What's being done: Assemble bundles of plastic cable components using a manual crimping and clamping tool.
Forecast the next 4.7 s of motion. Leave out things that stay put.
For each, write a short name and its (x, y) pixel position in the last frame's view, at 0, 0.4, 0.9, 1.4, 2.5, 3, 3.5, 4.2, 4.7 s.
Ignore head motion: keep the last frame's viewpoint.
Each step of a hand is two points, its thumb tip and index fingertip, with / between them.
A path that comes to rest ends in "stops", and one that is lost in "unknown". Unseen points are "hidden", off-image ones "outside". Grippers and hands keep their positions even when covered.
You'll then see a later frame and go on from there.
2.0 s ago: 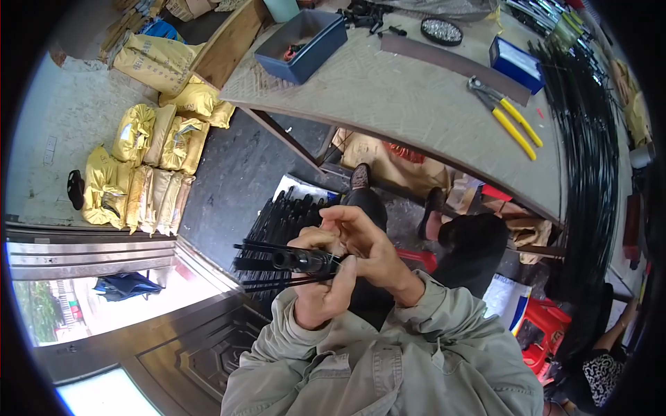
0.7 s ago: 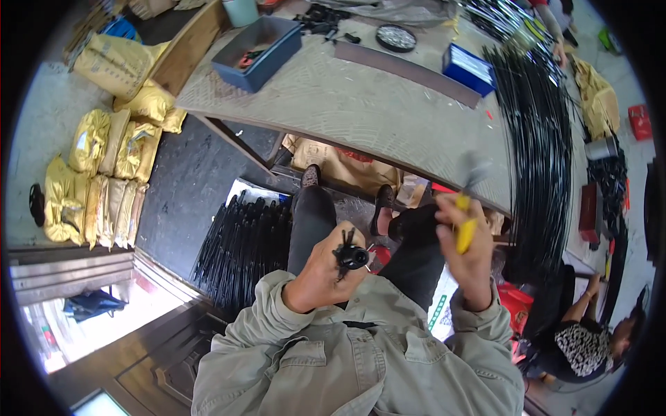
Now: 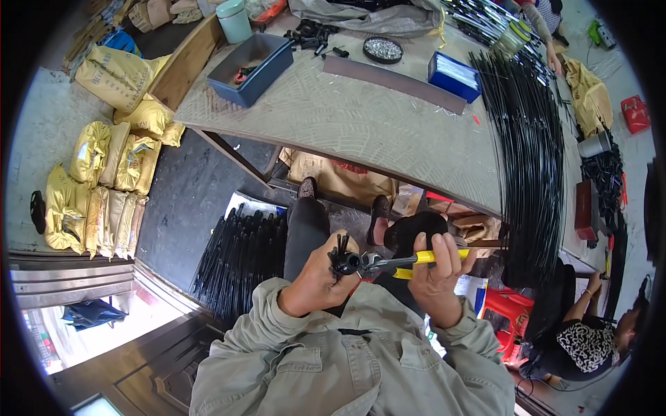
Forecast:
yellow-handled end-cutting pliers: (408, 265) (412, 290) (407, 312) (409, 317) (379, 247) (395, 254) (373, 268) (381, 256) (389, 253)
bundle of black ribs wired to a hub: (344, 262) (353, 281) (343, 306) (344, 308) (273, 278) (276, 279) (274, 270) stops
left hand: (353, 267)/(354, 259) (356, 280)/(362, 257) (360, 335)/(382, 292) (358, 340)/(383, 293) (314, 271)/(296, 217) (318, 276)/(303, 215) (318, 262)/(291, 206) (320, 266)/(297, 203) (324, 264)/(302, 201)
right hand: (412, 247)/(416, 238) (436, 287)/(425, 273) (426, 319)/(426, 281) (436, 346)/(409, 325) (378, 257)/(373, 240) (385, 233)/(355, 228) (359, 269)/(363, 263) (377, 249)/(361, 233) (356, 285)/(366, 254)

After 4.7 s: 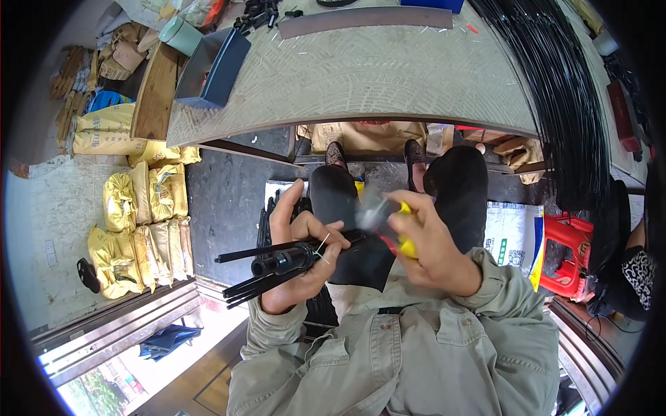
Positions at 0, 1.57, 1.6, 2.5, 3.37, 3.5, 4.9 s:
yellow-handled end-cutting pliers: (393, 222) (386, 219) (388, 219) (382, 236) (392, 248) (392, 230) (361, 220)
bundle of black ribs wired to a hub: (286, 264) (284, 263) (285, 263) (288, 263) (301, 263) (301, 255) (271, 226)
left hand: (341, 242)/(292, 183) (332, 247)/(285, 184) (333, 247)/(287, 184) (342, 250)/(298, 187) (346, 293)/(349, 234) (347, 281)/(345, 226) (251, 244)/(309, 210)
right hand: (382, 257)/(382, 220) (405, 194)/(373, 188) (406, 191)/(367, 189) (404, 241)/(395, 232) (429, 264)/(406, 236) (428, 233)/(405, 207) (382, 243)/(379, 225)

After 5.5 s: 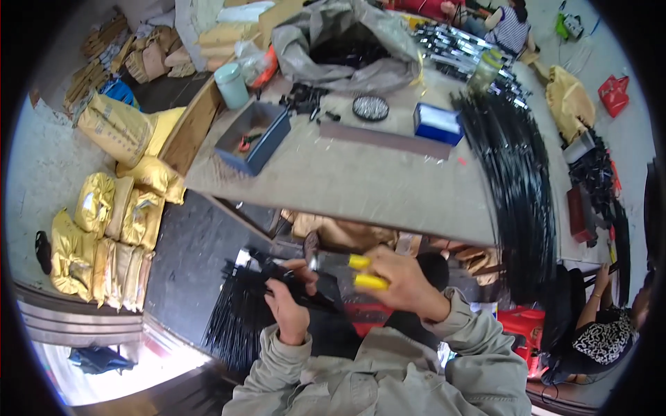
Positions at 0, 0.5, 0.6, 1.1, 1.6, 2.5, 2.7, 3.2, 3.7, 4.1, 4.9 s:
yellow-handled end-cutting pliers: (356, 270) (378, 97) (376, 97) (385, 80) (373, 191) (389, 284) (380, 284) (384, 294) (381, 290) (370, 280) (322, 255)
bundle of black ribs wired to a hub: (283, 276) (296, 286) (296, 281) (287, 268) (297, 296) (314, 332) (314, 333) (308, 333) (306, 334) (305, 323) (299, 324)
left hand: (262, 274)/(296, 263) (290, 283)/(318, 273) (289, 278)/(317, 271) (284, 270)/(312, 262) (305, 300)/(327, 272) (325, 345)/(343, 307) (327, 344)/(338, 308) (320, 343)/(334, 308) (317, 344)/(331, 308) (312, 334)/(326, 302) (304, 333)/(323, 305)
right hand: (360, 285)/(365, 275) (386, 111)/(390, 106) (384, 111)/(389, 106) (383, 99)/(388, 96) (366, 252)/(362, 249) (343, 328)/(347, 318) (343, 328)/(340, 316) (330, 326)/(334, 318) (326, 332)/(331, 320) (319, 324)/(323, 314) (317, 331)/(317, 310)

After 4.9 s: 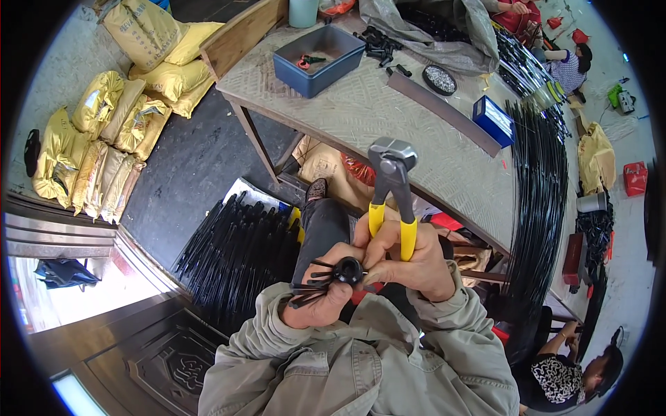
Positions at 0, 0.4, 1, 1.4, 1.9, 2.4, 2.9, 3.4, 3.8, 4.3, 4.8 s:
yellow-handled end-cutting pliers: (392, 203) (422, 272) (410, 268) (397, 276) (407, 292) (444, 196) (470, 171) stops
bundle of black ribs wired to a hub: (339, 276) (316, 269) (337, 274) (340, 273) (339, 287) (328, 246) (347, 252) (396, 263) (406, 255) (372, 242) (365, 245)
left hand: (352, 288)/(366, 259) (321, 282)/(351, 258) (344, 286)/(367, 250) (349, 286)/(366, 249) (344, 300)/(373, 271) (347, 251)/(355, 230) (204, 190)/(235, 180) (411, 264)/(411, 234) (408, 258)/(415, 234) (381, 260)/(392, 249) (384, 258)/(395, 244)
right hand: (364, 289)/(368, 264) (442, 278)/(437, 264) (447, 267)/(448, 246) (429, 289)/(424, 274) (445, 311)/(429, 299) (457, 219)/(459, 208) (365, 317)/(365, 285) (373, 270)/(374, 263) (405, 257)/(417, 239) (412, 141)/(409, 139) (311, 85)/(308, 80)

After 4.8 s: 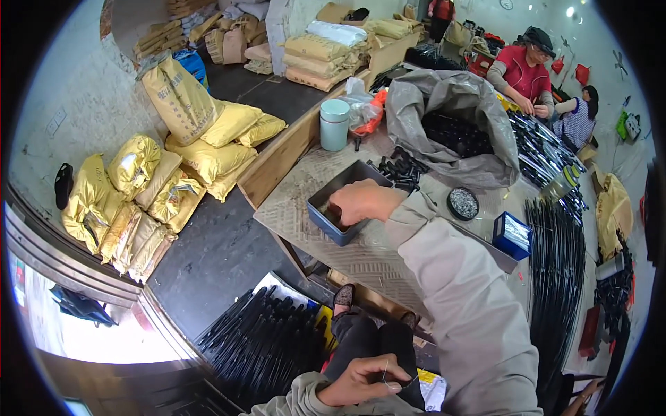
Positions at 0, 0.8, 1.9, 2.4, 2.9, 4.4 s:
bundle of black ribs wired to a hub: (383, 379) (380, 369) (380, 381) (429, 358) (455, 365) (456, 359)
blue-grey plastic bin: (350, 202) (351, 179) (366, 249) (362, 241) stops
small black plastic cap: hidden hidden hidden (447, 340) (474, 353) (453, 350)
left hand: (398, 388)/(408, 378) (392, 379)/(400, 370) (389, 388)/(398, 379) (437, 368)/(442, 350) (461, 371)/(465, 357) (447, 363)/(448, 342)
right hand: (343, 219)/(340, 211) (387, 182)/(383, 179) (380, 250)/(376, 240) (457, 355)/(450, 334) (479, 360)/(474, 349) (467, 352)/(473, 349)

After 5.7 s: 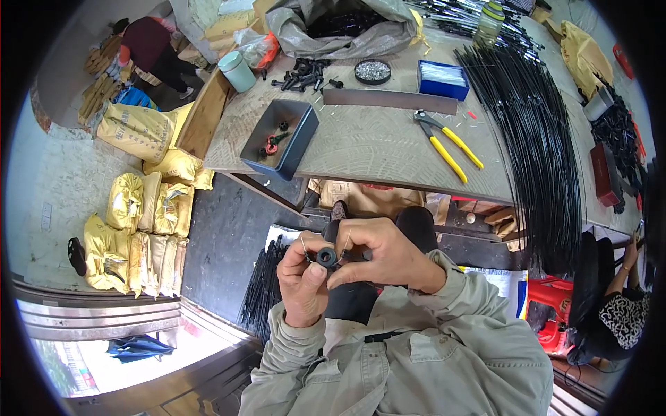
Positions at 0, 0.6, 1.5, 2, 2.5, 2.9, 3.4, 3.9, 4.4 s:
yellow-handled end-cutting pliers: (445, 144) (445, 144) (445, 144) (445, 144) (445, 144) (444, 135) (431, 184) (406, 240) (416, 278)
bundle of black ribs wired to a hub: (333, 257) (314, 276) (309, 264) (317, 293) (309, 275) (324, 268) (320, 269) (338, 273) (343, 292)
small black plastic cap: (326, 256) (312, 278) (297, 271) (309, 299) (303, 273) (320, 262) (315, 264) (333, 268) (339, 289)
left hand: (324, 271)/(332, 257) (310, 283)/(310, 277) (306, 271)/(301, 249) (325, 302)/(308, 277) (319, 291)/(324, 262) (318, 268)/(343, 259) (306, 275)/(339, 264) (319, 281)/(350, 257) (347, 304)/(356, 252)
right hand: (332, 285)/(352, 257) (331, 286)/(328, 266) (328, 275)/(320, 261) (339, 283)/(327, 276) (389, 214)/(380, 199) (440, 149)/(453, 139) (421, 199)/(418, 203) (409, 213)/(383, 204) (424, 278)/(417, 261)

